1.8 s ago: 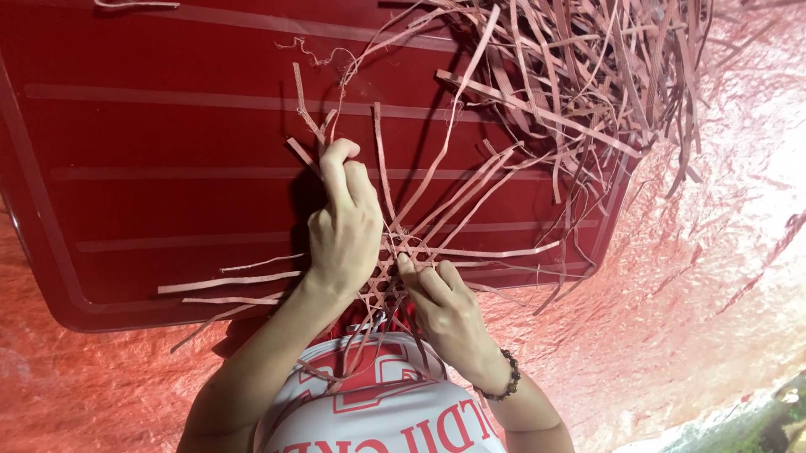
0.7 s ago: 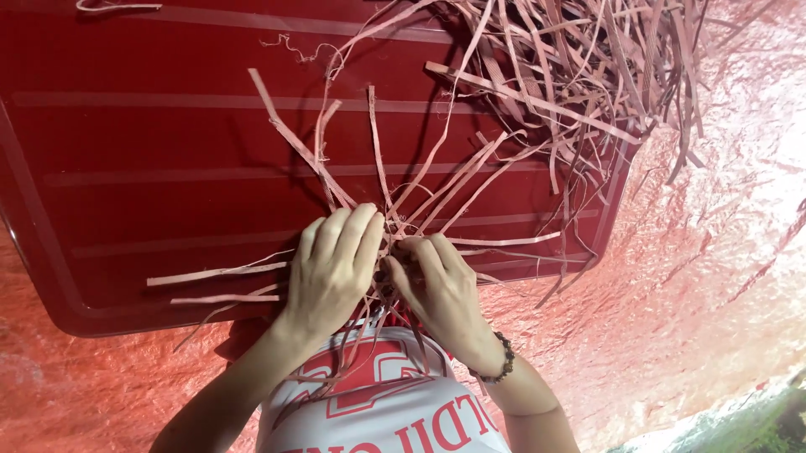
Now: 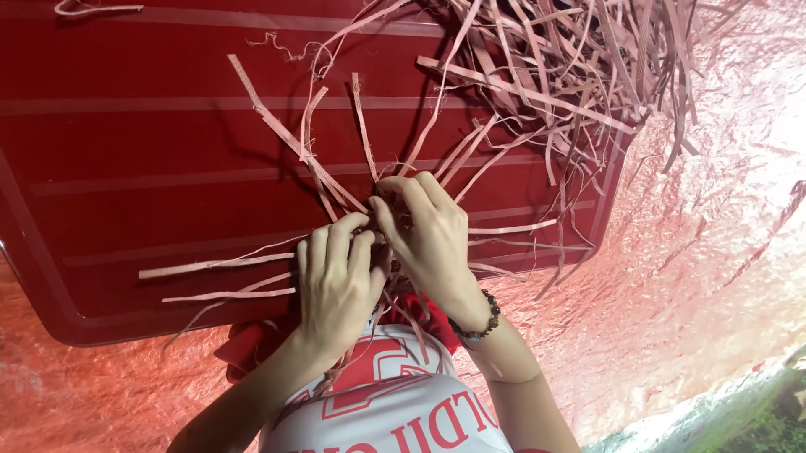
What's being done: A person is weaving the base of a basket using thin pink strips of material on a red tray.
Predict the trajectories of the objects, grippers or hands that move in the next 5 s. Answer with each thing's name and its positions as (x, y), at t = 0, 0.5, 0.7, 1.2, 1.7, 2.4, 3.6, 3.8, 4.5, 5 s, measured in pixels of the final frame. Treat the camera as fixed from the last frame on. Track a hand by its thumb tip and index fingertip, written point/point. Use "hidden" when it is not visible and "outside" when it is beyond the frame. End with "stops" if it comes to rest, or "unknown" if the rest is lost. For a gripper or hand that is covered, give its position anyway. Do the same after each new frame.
pink woven basket base: (382, 255) (389, 251) (390, 251) (389, 253) (388, 259) (388, 255) (362, 238) (367, 237) (367, 239) (373, 235)
left hand: (368, 257)/(371, 238) (373, 255)/(372, 246) (374, 252)/(371, 240) (366, 244)/(378, 240) (362, 236)/(353, 214) (375, 241)/(367, 238) (359, 212)/(353, 175) (353, 219)/(354, 197) (341, 230)/(344, 204) (373, 189)/(353, 198)
right hand: (374, 198)/(381, 186) (376, 195)/(383, 196) (379, 193)/(383, 189) (381, 187)/(379, 193) (381, 216)/(384, 204) (384, 220)/(386, 211) (383, 193)/(377, 184) (380, 191)/(377, 182) (370, 185)/(371, 188) (390, 192)/(381, 184)

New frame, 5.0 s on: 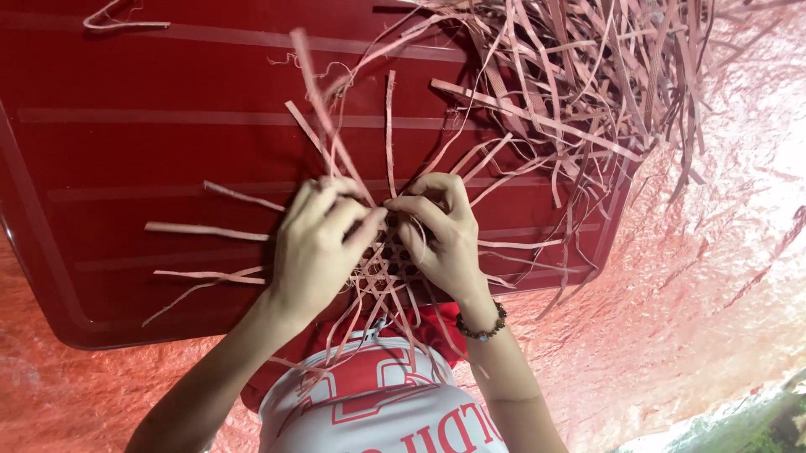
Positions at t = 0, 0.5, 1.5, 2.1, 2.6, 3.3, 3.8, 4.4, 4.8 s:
pink woven basket base: (382, 255) (382, 259) (388, 261) (385, 262) (380, 263) (381, 261) (394, 266) (374, 258) (378, 259)
left hand: (383, 210)/(363, 217) (378, 212)/(362, 231) (372, 236)/(368, 225) (358, 227)/(347, 212) (361, 225)/(351, 205) (374, 218)/(379, 217) (362, 227)/(354, 234) (334, 234)/(353, 229) (356, 223)/(352, 230)
right hand: (400, 214)/(391, 206) (403, 213)/(397, 212) (375, 220)/(388, 211) (381, 215)/(389, 214) (380, 220)/(388, 218) (388, 225)/(389, 214) (501, 249)/(492, 235) (395, 230)/(401, 222) (391, 228)/(399, 218)

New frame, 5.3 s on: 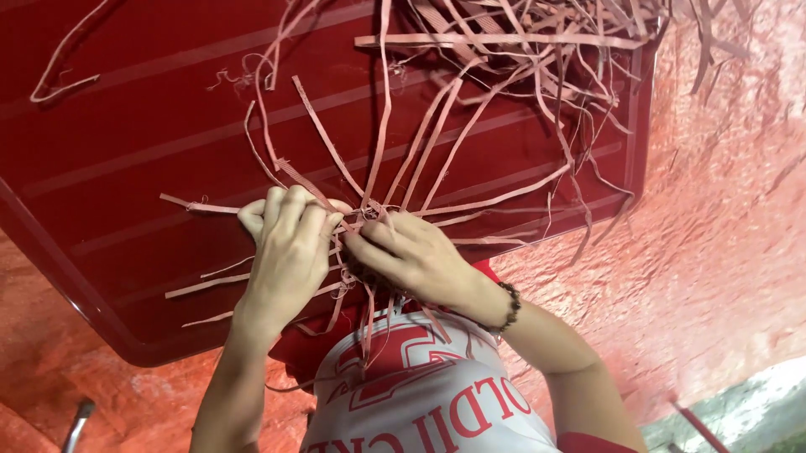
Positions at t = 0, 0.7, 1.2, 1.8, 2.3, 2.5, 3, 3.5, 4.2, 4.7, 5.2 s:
pink woven basket base: (365, 248) (364, 244) (364, 244) (373, 243) (372, 243) (369, 243) (370, 244) (376, 247) (266, 244) (322, 200) (335, 195)
left hand: (337, 215)/(330, 223) (340, 213)/(346, 209) (337, 223)/(347, 213) (344, 216)/(353, 209) (345, 215)/(352, 217) (350, 213)/(348, 223) (345, 217)/(353, 216) (341, 224)/(345, 233) (192, 302)/(191, 278) (310, 264)/(308, 232) (118, 334)/(95, 294)
right hand: (359, 248)/(353, 242) (357, 236)/(354, 228) (360, 257)/(354, 239) (385, 242)/(389, 226) (383, 228)/(388, 209) (382, 229)/(386, 210) (388, 228)/(388, 207) (438, 241)/(430, 228) (507, 304)/(504, 288) (354, 240)/(345, 211) (371, 230)/(364, 201)

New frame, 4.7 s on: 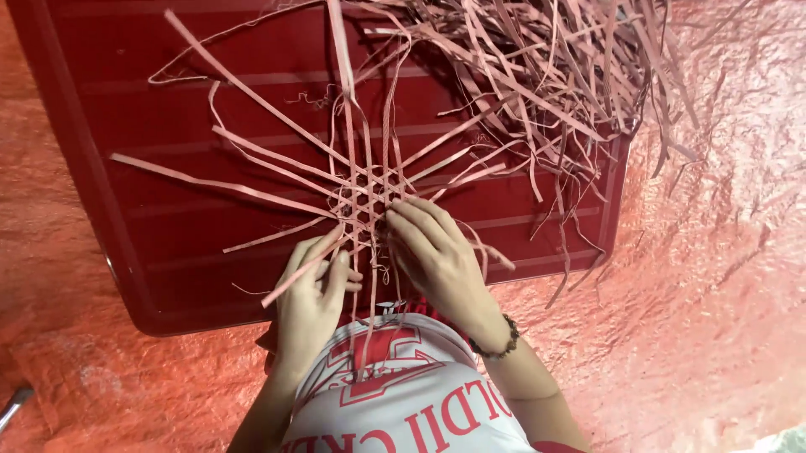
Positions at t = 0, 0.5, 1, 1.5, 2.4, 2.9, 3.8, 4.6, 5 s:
pink woven basket base: (366, 204) (378, 201) (378, 190) (407, 196) (399, 296) (389, 292) (404, 311) (399, 320) (394, 320)
left hand: (343, 256)/(344, 230) (206, 270)/(201, 234) (312, 252)/(310, 229) (295, 365)/(296, 285) (363, 342)/(281, 363) (378, 330)/(327, 293) (390, 305)/(371, 288) (416, 321)/(395, 298) (402, 311)/(402, 285)
right hand: (388, 240)/(387, 214) (401, 235)/(401, 210) (429, 282)/(399, 262) (499, 297)/(480, 281) (531, 218)/(499, 234) (497, 222)/(476, 220) (450, 324)/(466, 294) (423, 287)/(440, 279) (414, 292)/(434, 280)

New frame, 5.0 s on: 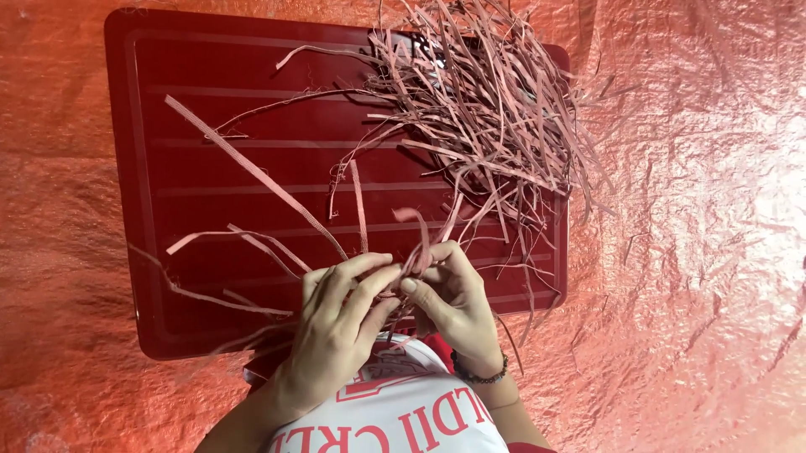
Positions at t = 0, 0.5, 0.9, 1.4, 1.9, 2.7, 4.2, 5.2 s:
pink woven basket base: (390, 302) (390, 304) (400, 287) (394, 275) (390, 284) (378, 280) stops
left hand: (397, 295)/(398, 269) (398, 307)/(398, 267) (434, 331)/(445, 316) (411, 313)/(402, 317) (404, 299)/(415, 298) (394, 287)/(400, 277) (412, 307)/(395, 271) (390, 273)/(396, 266)
right hand: (406, 281)/(421, 274) (400, 285)/(402, 267) (461, 307)/(466, 293) (426, 282)/(428, 278) (415, 275)/(423, 269) (405, 269)/(411, 262) (396, 274)/(402, 263) (393, 277)/(397, 268)

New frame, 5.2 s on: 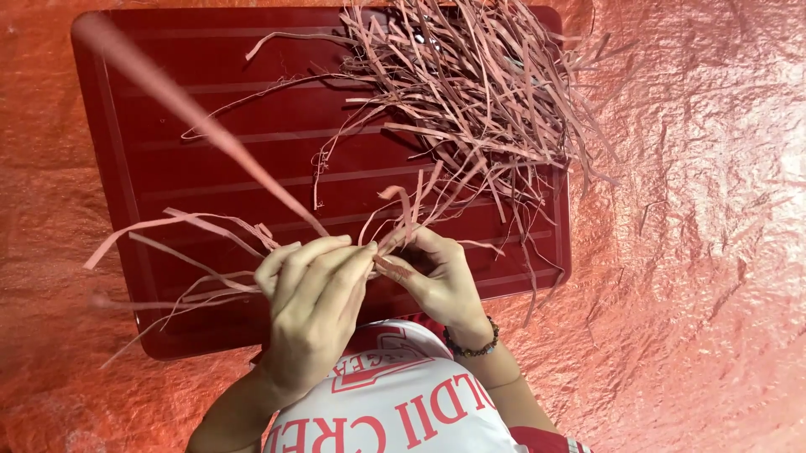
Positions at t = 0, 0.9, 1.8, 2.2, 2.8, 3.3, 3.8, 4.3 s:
pink woven basket base: (359, 267) (365, 281) (367, 277) (376, 283) (371, 285) (367, 287) (362, 292) (362, 303)
left hand: (370, 258)/(374, 251) (402, 313)/(402, 275) (293, 330)/(292, 318) (346, 301)/(332, 281) (357, 282)/(323, 282) (333, 285)/(348, 265) (333, 280)/(340, 274) (352, 279)/(347, 247)
right hand: (378, 263)/(382, 253) (399, 283)/(398, 274) (434, 259)/(433, 248) (427, 261)/(430, 250) (412, 264)/(411, 252) (412, 261)/(412, 247) (407, 266)/(408, 256) (405, 273)/(406, 263)

